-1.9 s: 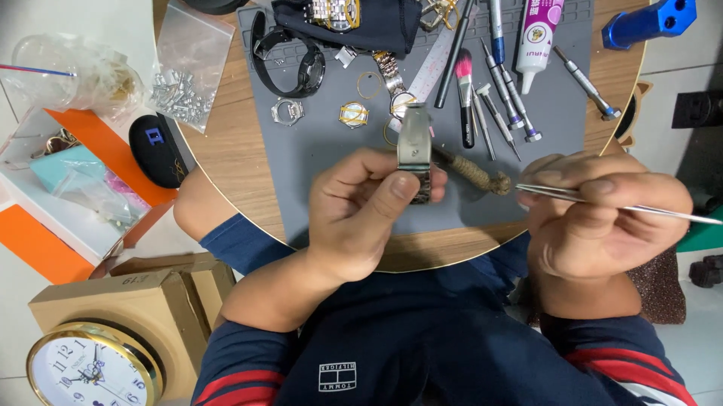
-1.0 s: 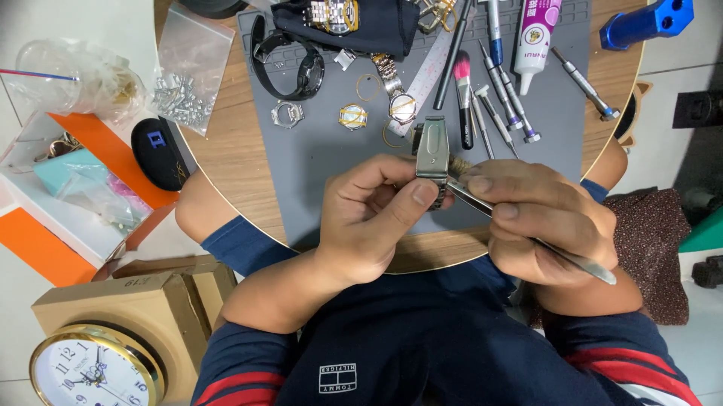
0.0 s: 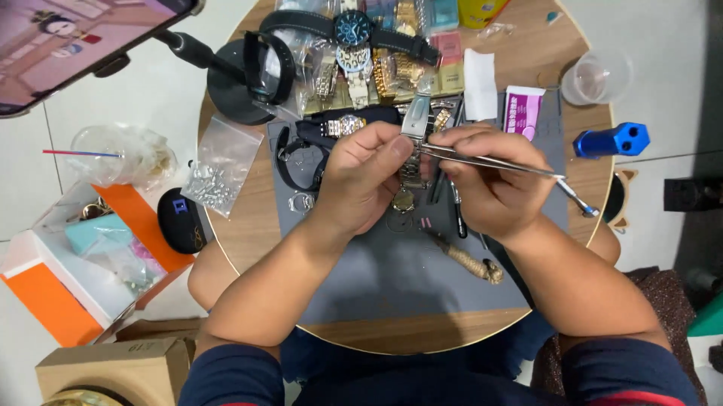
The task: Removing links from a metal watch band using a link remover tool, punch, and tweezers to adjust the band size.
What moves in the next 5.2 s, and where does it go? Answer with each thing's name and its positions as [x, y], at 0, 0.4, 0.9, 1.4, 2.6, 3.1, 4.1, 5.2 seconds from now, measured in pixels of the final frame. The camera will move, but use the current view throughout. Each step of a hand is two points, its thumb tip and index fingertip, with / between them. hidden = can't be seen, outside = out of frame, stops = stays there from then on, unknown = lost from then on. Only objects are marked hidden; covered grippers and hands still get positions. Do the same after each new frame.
steel tweezers: [491, 162] [496, 156] [500, 154] [502, 152] [497, 157] [498, 158] [506, 162] [500, 181]
left hand: [403, 143]/[413, 145] [410, 150]/[416, 152] [414, 150]/[421, 160] [416, 152]/[421, 160] [411, 149]/[417, 158] [414, 151]/[419, 159] [396, 144]/[409, 160] [410, 154]/[420, 173]
right hand: [449, 162]/[461, 151] [454, 161]/[469, 146] [457, 159]/[475, 149] [463, 154]/[478, 147] [458, 160]/[470, 149] [460, 160]/[472, 149] [463, 161]/[484, 147] [451, 169]/[468, 166]

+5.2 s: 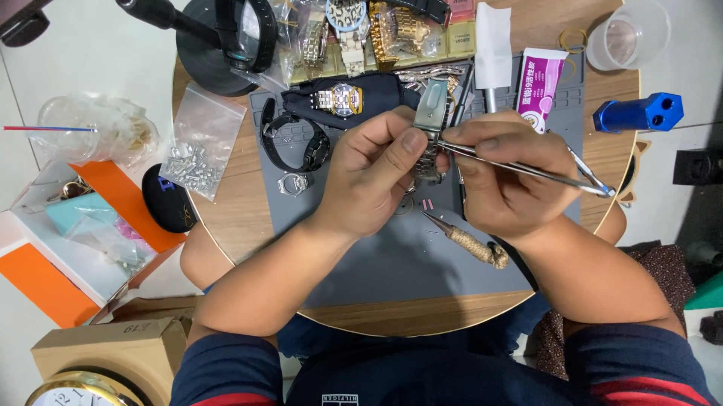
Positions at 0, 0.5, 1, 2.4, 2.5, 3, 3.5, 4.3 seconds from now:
silver metal-band watch: [428, 126] [423, 124] [428, 129] [422, 126] [424, 128] [427, 131] [397, 99] [448, 167]
steel tweezers: [524, 169] [553, 153] [520, 173] [525, 171] [517, 172] [513, 174] [621, 133] [519, 177]
left hand: [417, 136]/[429, 157] [407, 135]/[419, 153] [415, 140]/[419, 156] [406, 131]/[417, 150] [412, 134]/[422, 152] [416, 137]/[421, 157] [381, 111]/[390, 126] [444, 186]/[451, 152]
right hand: [465, 153]/[486, 151] [493, 142]/[521, 136] [468, 159]/[493, 156] [473, 164]/[494, 147] [466, 160]/[487, 151] [461, 155]/[487, 155] [574, 118]/[605, 111] [467, 179]/[462, 138]

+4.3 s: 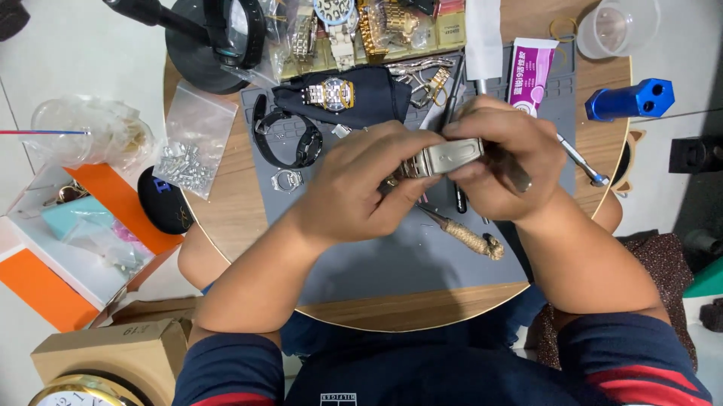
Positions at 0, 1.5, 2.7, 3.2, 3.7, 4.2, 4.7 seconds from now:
silver metal-band watch: [438, 159] [388, 106] [394, 200] [405, 197] [415, 183] stops
steel tweezers: [508, 166] [504, 209] [451, 177] stops
twine-wrapped punch: [465, 235] [465, 235] [453, 237] [498, 247] [451, 239] [445, 238] [445, 237]
left hand: [435, 178]/[441, 144] [400, 152]/[418, 161] [366, 181]/[383, 189] [376, 165]/[382, 191] [389, 193]/[403, 198] [390, 197]/[405, 196] [392, 199]/[407, 197]
right hand: [457, 170]/[452, 130] [475, 156]/[468, 146] [447, 248]/[452, 223] [505, 269]/[495, 226] [457, 257]/[443, 217] [451, 254]/[439, 215] [449, 255]/[439, 215]

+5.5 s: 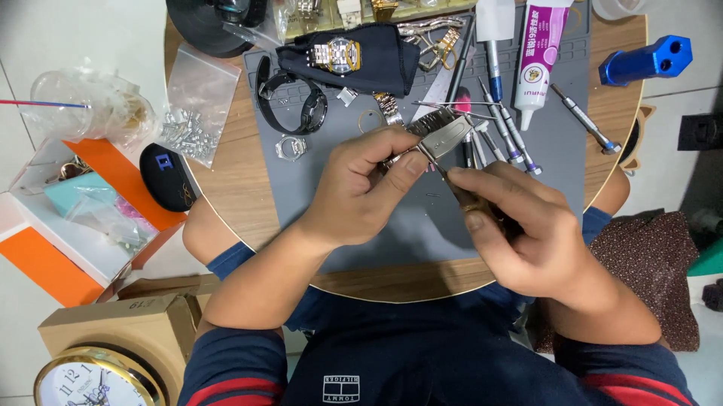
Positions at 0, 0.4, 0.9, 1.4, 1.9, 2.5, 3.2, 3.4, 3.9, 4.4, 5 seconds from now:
twine-wrapped punch: [468, 200] [474, 196] [471, 192] [468, 189] [470, 187] [466, 187] [470, 189] [470, 189] [472, 191] [475, 197] [518, 161]
left hand: [421, 156]/[426, 165] [425, 155]/[427, 165] [422, 150]/[425, 160] [427, 157]/[433, 160] [423, 160]/[435, 152] [418, 159]/[409, 171] [419, 158]/[429, 160] [419, 158]/[430, 160] [421, 158]/[431, 162] [421, 158]/[430, 164] [415, 160]/[421, 168]
right hand: [471, 211]/[456, 172] [476, 210]/[467, 147] [460, 184]/[448, 137] [462, 194]/[458, 136] [466, 190]/[461, 131] [459, 185]/[450, 132] [465, 192]/[470, 125] [464, 196]/[466, 126] [463, 201]/[467, 128] [467, 207]/[477, 138] [474, 165]/[478, 156]

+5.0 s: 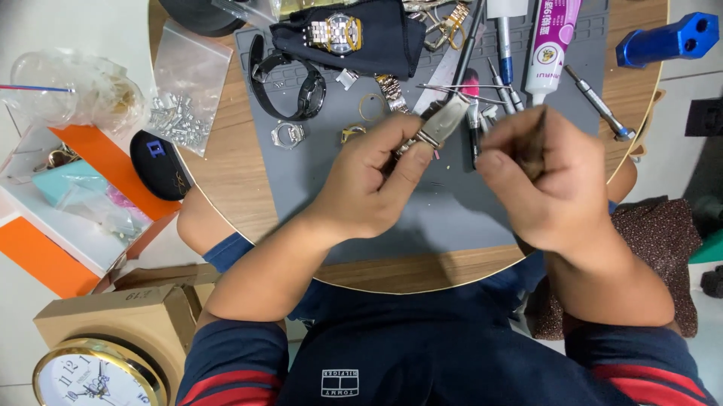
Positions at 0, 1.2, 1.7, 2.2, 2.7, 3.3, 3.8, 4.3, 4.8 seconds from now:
silver metal-band watch: [435, 126] [437, 125] [422, 137] [389, 130] [382, 130] [389, 135] [383, 145] stops
twine-wrapped punch: [532, 149] [494, 125] [483, 153] [448, 188] [479, 198] stops
left hand: [424, 148]/[429, 157] [431, 146]/[427, 168] [444, 178]/[440, 184] [434, 202]/[427, 205] [424, 195]/[419, 196] [393, 196]/[393, 207] outside outside/[469, 405] [458, 260]/[493, 249]
right hand: [486, 153]/[489, 144] [455, 120]/[458, 141] [484, 150]/[472, 158] [491, 195]/[477, 181] [516, 280]/[510, 271] [529, 302]/[532, 307] [446, 163]/[446, 171] [505, 123]/[500, 99] [461, 102]/[467, 119]

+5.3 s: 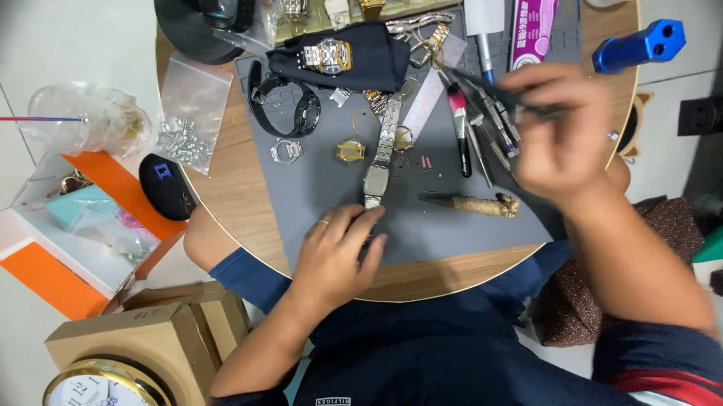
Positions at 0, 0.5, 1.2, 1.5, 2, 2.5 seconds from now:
silver metal-band watch: [383, 158] [390, 211] stops
black pen-shaped tool: [497, 92] [484, 217] [490, 113] [459, 115] [424, 119] [424, 119]
left hand: [379, 235]/[381, 210] [432, 243]/[431, 207] [463, 136]/[469, 121] [465, 129]/[470, 116] [475, 112]/[486, 100] [375, 162]/[389, 161]
right hand: [533, 110]/[541, 100] [532, 220]/[533, 208] [544, 182]/[550, 165] [555, 197]/[555, 182] [597, 202]/[595, 200] outside/[578, 20]

